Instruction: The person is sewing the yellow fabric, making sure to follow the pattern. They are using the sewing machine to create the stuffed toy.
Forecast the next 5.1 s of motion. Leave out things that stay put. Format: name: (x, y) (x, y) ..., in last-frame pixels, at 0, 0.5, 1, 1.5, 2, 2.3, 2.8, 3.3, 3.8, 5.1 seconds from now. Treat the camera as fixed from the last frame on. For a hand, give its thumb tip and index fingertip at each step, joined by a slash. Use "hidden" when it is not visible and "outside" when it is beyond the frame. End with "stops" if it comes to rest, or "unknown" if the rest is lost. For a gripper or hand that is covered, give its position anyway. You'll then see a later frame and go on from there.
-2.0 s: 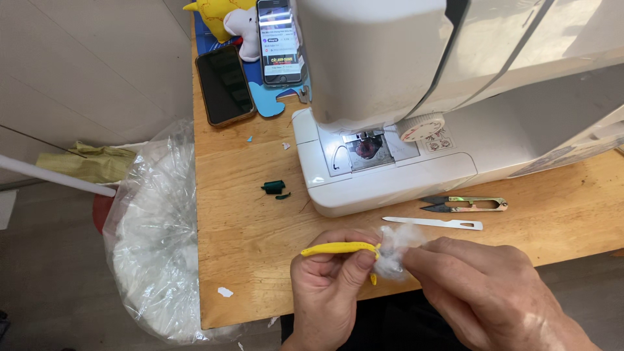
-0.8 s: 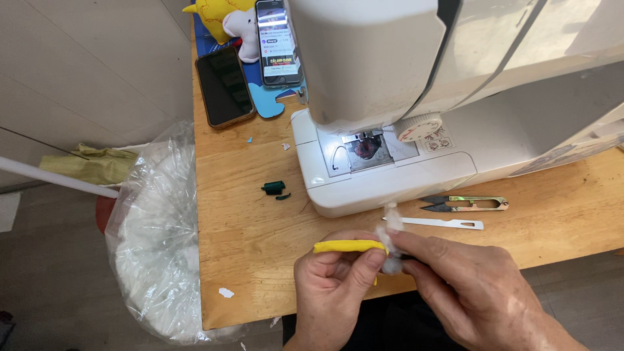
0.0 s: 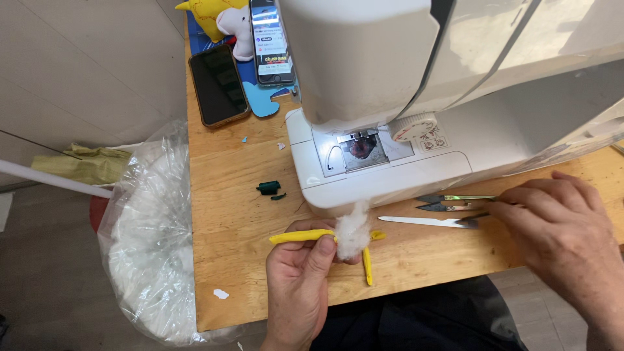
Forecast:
short yellow fabric tube: (303, 235) (317, 239) (317, 241) (320, 245) (326, 241) (334, 246) (337, 240) (342, 239) (347, 237) (349, 224)
wad of white stuffing: (352, 234) (365, 237) (366, 239) (368, 240) (380, 246) (389, 243) (380, 241) (390, 245) (393, 258) (386, 253)
dark metal tweezers: (476, 216) (533, 197) stops
flat metal bodkin: (427, 221) (413, 223) (408, 243) (436, 232) (389, 256) (392, 254) (396, 251) (491, 282) (476, 292) (399, 272)
left hand: (329, 240)/(336, 228) (345, 245)/(346, 238) (345, 247)/(346, 240) (348, 252)/(351, 244) (352, 248)/(357, 238) (366, 251)/(365, 242) (370, 250)/(370, 241) (371, 252)/(374, 241) (366, 252)/(376, 252) (366, 238)/(369, 257)
right hand: (508, 209)/(487, 201) (428, 240)/(426, 222) (428, 243)/(430, 235) (457, 251)/(437, 225) (419, 274)/(393, 254) (412, 268)/(395, 253) (404, 259)/(390, 237) (462, 283)/(470, 277) (457, 292)/(468, 293) (415, 309)/(409, 281)

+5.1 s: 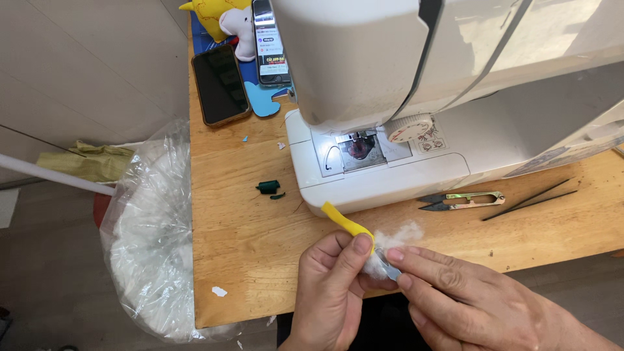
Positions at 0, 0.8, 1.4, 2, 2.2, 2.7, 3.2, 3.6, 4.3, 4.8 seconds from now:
short yellow fabric tube: (348, 223) (345, 229) (338, 233) (338, 255) (335, 258) (351, 256) (338, 252) (345, 256) (341, 235) (348, 238)
wad of white stuffing: (384, 253) (380, 252) (382, 247) (386, 259) (389, 261) (405, 262) (395, 266) (398, 272) (385, 256) (392, 269)
flat metal bodkin: (392, 270) (393, 270) (388, 271) (467, 269) (458, 256) (448, 248) (478, 266) (462, 265) (493, 260) (468, 262)
left hand: (365, 238)/(367, 257) (349, 241)/(353, 259) (361, 245)/(364, 253) (366, 265)/(361, 247) (367, 262)/(365, 249) (382, 260)/(386, 246) (372, 256)/(368, 244) (383, 260)/(379, 249) (357, 243)/(359, 231) (366, 250)/(368, 238)
right hand: (412, 309)/(406, 281) (423, 317)/(409, 279) (413, 314)/(403, 280) (456, 280)/(467, 268) (450, 265)/(459, 253) (435, 257)/(437, 251) (471, 274)/(479, 264) (451, 271)/(461, 261) (492, 270)/(500, 260) (458, 268)/(467, 258)

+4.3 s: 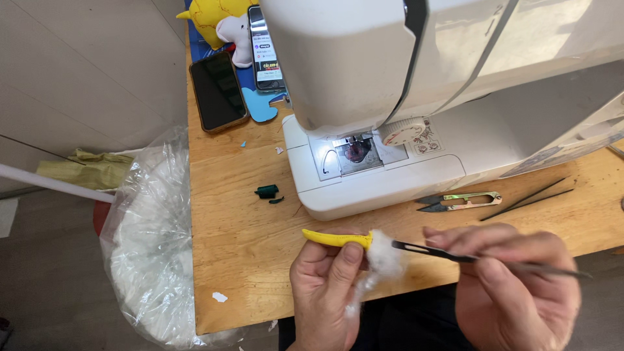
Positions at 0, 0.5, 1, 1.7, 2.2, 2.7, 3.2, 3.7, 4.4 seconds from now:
short yellow fabric tube: (337, 239) (345, 242) (344, 252) (339, 237) (344, 246) (344, 243) (366, 247) (348, 239) (351, 245)
wad of white stuffing: (382, 258) (389, 272) (394, 274) (377, 254) (395, 250) (395, 250) (409, 249) (390, 243) (393, 236)
flat metal bodkin: (487, 260) (463, 263) (456, 264) (527, 310) (474, 258) (461, 248) (459, 248) (516, 297) (453, 242)
left hand: (354, 247)/(356, 234) (363, 253)/(365, 241) (370, 261)/(367, 250) (362, 248)/(355, 236) (365, 253)/(371, 248) (367, 249)/(365, 240) (395, 254)/(394, 244) (371, 243)/(372, 236) (378, 250)/(384, 242)
right hand: (487, 271)/(494, 261) (454, 269)/(462, 259) (447, 270)/(458, 261) (513, 309)/(517, 304) (466, 262)/(472, 254) (461, 250)/(463, 243) (436, 255)/(444, 245) (505, 299)/(505, 293) (461, 245)/(464, 241)

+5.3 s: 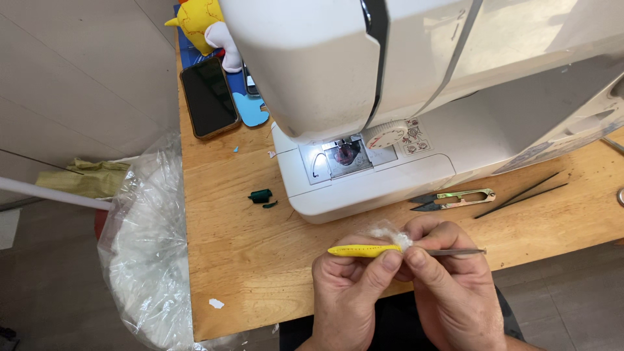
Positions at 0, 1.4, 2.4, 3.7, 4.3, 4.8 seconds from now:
short yellow fabric tube: (364, 251) (366, 256) (345, 244) (376, 249) (383, 254) (386, 252)
wad of white stuffing: (399, 239) (410, 260) hidden hidden hidden hidden
flat metal bodkin: (439, 253) (450, 258) (464, 255) (448, 246) (452, 244) (458, 240)
left hand: (394, 255)/(396, 252) (399, 261)/(400, 258) (367, 248)/(377, 241) (380, 251)/(379, 239) (370, 257)/(378, 256) (369, 252)/(378, 254)
right hand: (414, 257)/(419, 255) (429, 261)/(429, 261) (466, 255)/(463, 253) (439, 248)/(439, 253) (432, 245)/(433, 253) (448, 241)/(447, 243)

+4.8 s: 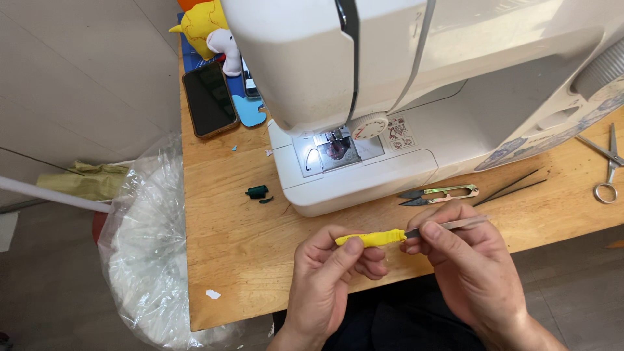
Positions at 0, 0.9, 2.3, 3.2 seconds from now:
short yellow fabric tube: (371, 238) (395, 237) (267, 239) (267, 239)
flat metal bodkin: (439, 227) (437, 229) (351, 250) (384, 246)
left hand: (357, 240)/(365, 242) (364, 245)/(369, 236) (339, 289)/(307, 244) (311, 262)/(325, 282)
right hand: (430, 229)/(428, 231) (407, 229)/(417, 239) (338, 256)/(339, 252) (360, 267)/(362, 271)

